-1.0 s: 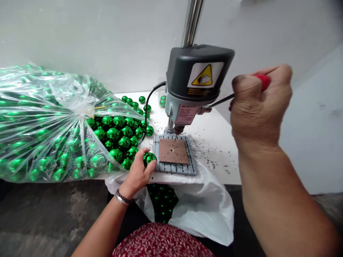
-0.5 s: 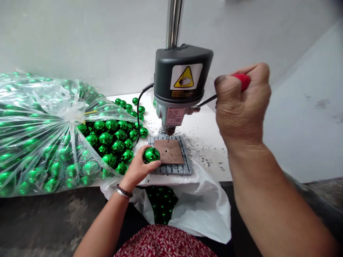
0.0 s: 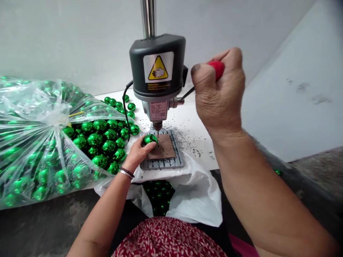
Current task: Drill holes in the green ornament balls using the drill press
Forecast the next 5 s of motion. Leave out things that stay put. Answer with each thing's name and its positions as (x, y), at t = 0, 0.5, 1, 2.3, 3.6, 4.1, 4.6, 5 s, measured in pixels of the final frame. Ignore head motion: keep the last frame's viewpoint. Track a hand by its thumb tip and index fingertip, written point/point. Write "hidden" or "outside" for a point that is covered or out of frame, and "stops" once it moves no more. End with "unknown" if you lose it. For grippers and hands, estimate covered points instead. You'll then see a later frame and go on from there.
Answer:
drill press lever with red knob: (215, 70) (216, 69) (217, 84) (201, 133) (217, 81) stops
shiny green ornament ball: (150, 141) (155, 141) (159, 143) (159, 144) hidden hidden hidden hidden
shiny green ornament ball: (135, 130) (135, 130) (135, 130) (135, 130) (138, 129) (145, 124) (145, 126) (145, 139)
left hand: (155, 143)/(151, 138) (161, 146)/(155, 137) (163, 150)/(157, 138) (163, 151)/(159, 138) (141, 132)/(135, 125) (145, 129)/(145, 121) (147, 125)/(144, 120) (140, 131)/(143, 133)
right hand: (195, 64)/(207, 71) (196, 66)/(209, 70) (200, 78)/(209, 84) (191, 127)/(195, 125) (200, 76)/(203, 81) stops

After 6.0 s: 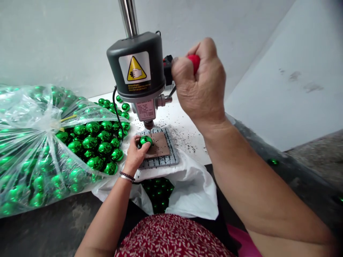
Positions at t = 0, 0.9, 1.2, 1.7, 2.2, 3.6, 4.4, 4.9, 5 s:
drill press lever with red knob: (193, 64) (185, 44) (186, 46) (198, 88) (197, 105) (200, 67) (200, 68) (198, 71) (198, 71)
shiny green ornament ball: (145, 142) (151, 141) (153, 141) (154, 142) (154, 143) hidden hidden hidden hidden
shiny green ornament ball: hidden hidden hidden hidden hidden hidden (114, 143) (141, 148) (143, 146)
right hand: (174, 61)/(187, 66) (172, 37)/(184, 49) (172, 40)/(184, 51) (183, 86)/(188, 90) (179, 99)/(184, 107) (180, 61)/(181, 75) (180, 63)/(184, 75) (177, 63)/(182, 74) (176, 62)/(182, 74)

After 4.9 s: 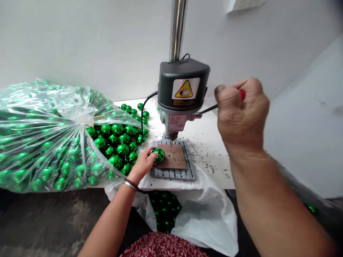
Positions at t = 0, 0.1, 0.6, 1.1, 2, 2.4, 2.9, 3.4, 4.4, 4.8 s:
drill press lever with red knob: (241, 94) (241, 95) (240, 97) (240, 97) (239, 104) (238, 118) (231, 134) (241, 107) (241, 95) (242, 97)
shiny green ornament ball: (158, 156) (160, 154) (165, 152) (163, 149) (171, 152) (171, 152) (171, 152) (171, 152) hidden hidden
shiny green ornament ball: hidden hidden hidden hidden hidden hidden hidden hidden (124, 149) (144, 148)
left hand: (156, 152)/(158, 147) (158, 154)/(159, 147) (167, 158)/(164, 146) (165, 147)/(164, 144) (176, 157)/(170, 144) (177, 158)/(171, 144) (177, 158)/(172, 146) (177, 159)/(172, 148) (127, 154)/(121, 144) (148, 152)/(144, 138)
right hand: (219, 85)/(222, 94) (219, 85)/(222, 95) (217, 88)/(224, 99) (218, 87)/(224, 97) (218, 94)/(226, 104) (220, 112)/(223, 119) (219, 126)/(218, 131) (219, 103)/(220, 112) (219, 93)/(223, 97) (219, 92)/(223, 98)

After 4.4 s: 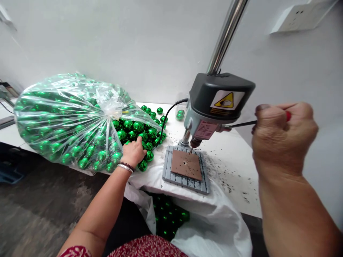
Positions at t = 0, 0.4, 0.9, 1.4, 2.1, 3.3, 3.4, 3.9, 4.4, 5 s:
drill press lever with red knob: (287, 116) (288, 118) (284, 117) (285, 117) (286, 121) (287, 120) (287, 122) (288, 121) (288, 121) (282, 137)
shiny green ornament ball: (141, 146) (164, 149) (178, 159) (180, 155) (187, 159) (187, 158) (188, 159) (184, 155) (187, 158) (188, 159)
left hand: (144, 151)/(140, 140) (167, 153)/(164, 139) (181, 162)/(179, 153) (184, 158)/(179, 151) (192, 167)/(187, 151) (191, 166)/(188, 154) (191, 167)/(188, 155) (189, 158)/(185, 157) (192, 166)/(188, 155) (193, 168)/(191, 156)
right hand: (260, 109)/(263, 114) (260, 109)/(263, 115) (262, 104)/(266, 116) (260, 105)/(264, 116) (266, 106)/(268, 119) (261, 108)/(272, 119) (263, 109)/(271, 119) (262, 108)/(276, 120) (262, 108)/(274, 120) (261, 124)/(262, 132)

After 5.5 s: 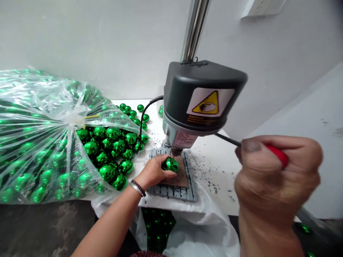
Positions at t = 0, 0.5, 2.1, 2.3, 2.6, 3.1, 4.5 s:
drill press lever with red knob: (276, 156) (264, 169) hidden (276, 135) (278, 137) stops
shiny green ornament ball: hidden hidden (109, 172) (109, 168) (140, 171) (150, 170) (169, 165)
left hand: (175, 176)/(175, 164) (175, 176)/(175, 165) (108, 179)/(108, 160) (111, 176)/(108, 158) (142, 175)/(140, 158) (156, 171)/(151, 163) (174, 174)/(170, 155)
right hand: (242, 142)/(245, 144) (239, 158)/(240, 161) unknown

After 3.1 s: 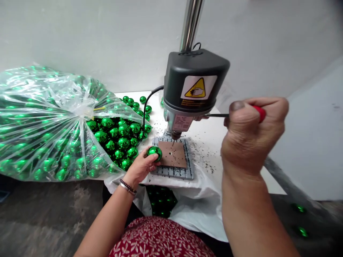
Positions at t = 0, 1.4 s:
shiny green ornament ball: (154, 154) (171, 150)
left hand: (159, 154)/(155, 148) (175, 157)/(172, 142)

